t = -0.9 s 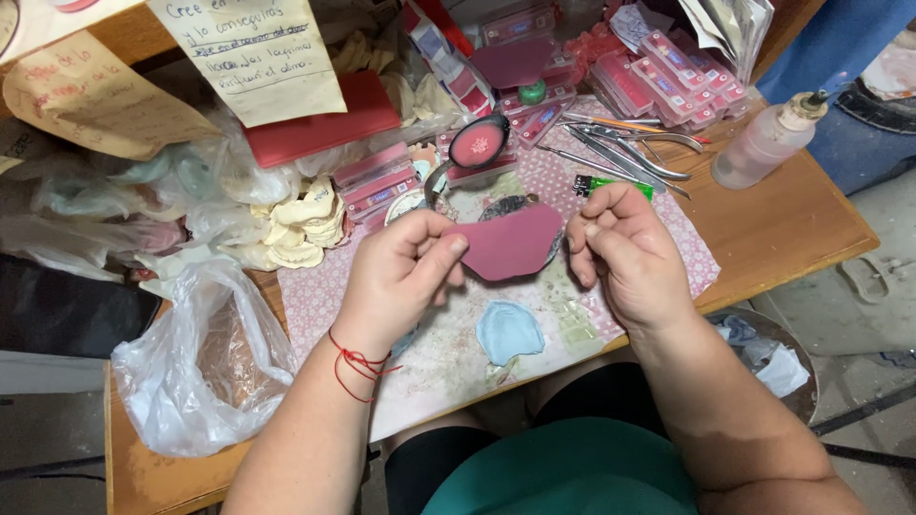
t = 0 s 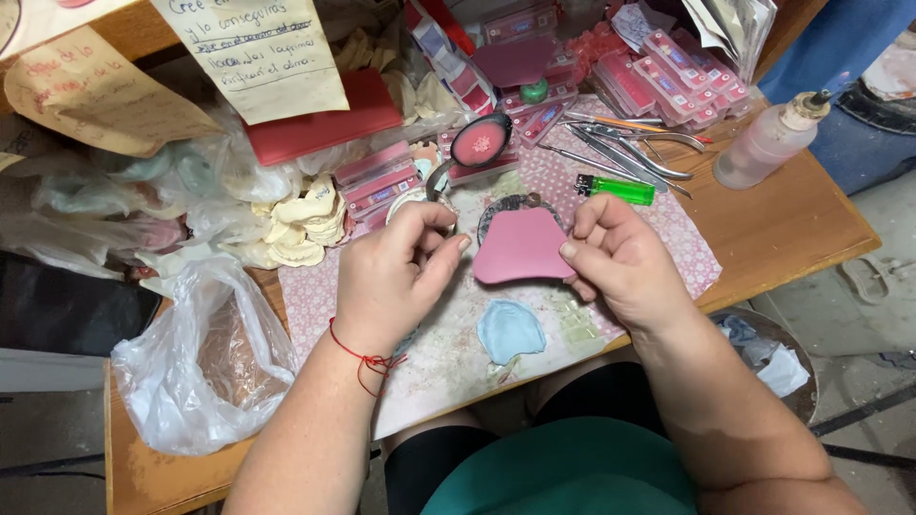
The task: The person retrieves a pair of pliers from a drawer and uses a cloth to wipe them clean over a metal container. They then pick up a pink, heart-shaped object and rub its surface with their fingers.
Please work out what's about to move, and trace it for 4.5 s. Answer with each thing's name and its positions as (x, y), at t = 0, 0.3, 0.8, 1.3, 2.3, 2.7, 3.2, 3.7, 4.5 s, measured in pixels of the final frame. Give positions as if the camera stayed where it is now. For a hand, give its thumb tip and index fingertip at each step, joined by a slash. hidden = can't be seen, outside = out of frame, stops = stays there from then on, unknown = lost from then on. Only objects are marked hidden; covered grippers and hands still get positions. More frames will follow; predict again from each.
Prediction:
pink heart-shaped wax sheet: (521, 245) (539, 219) (480, 222) (491, 225) (546, 225) (549, 213) (514, 235) (538, 211) (521, 237)
left hand: (458, 243)/(449, 223) (463, 237)/(448, 231) (441, 224)/(453, 253) (451, 230)/(459, 261) (461, 252)/(455, 240) (462, 246)/(453, 235) (466, 239)/(472, 228) (498, 236)/(484, 252) (479, 251)/(473, 254)
right hand: (565, 244)/(582, 226) (577, 227)/(595, 212) (580, 219)/(595, 212) (583, 219)/(597, 213) (596, 215)/(612, 197) (598, 212)/(614, 191) (558, 236)/(554, 221) (593, 208)/(584, 206) (580, 243)/(574, 238)

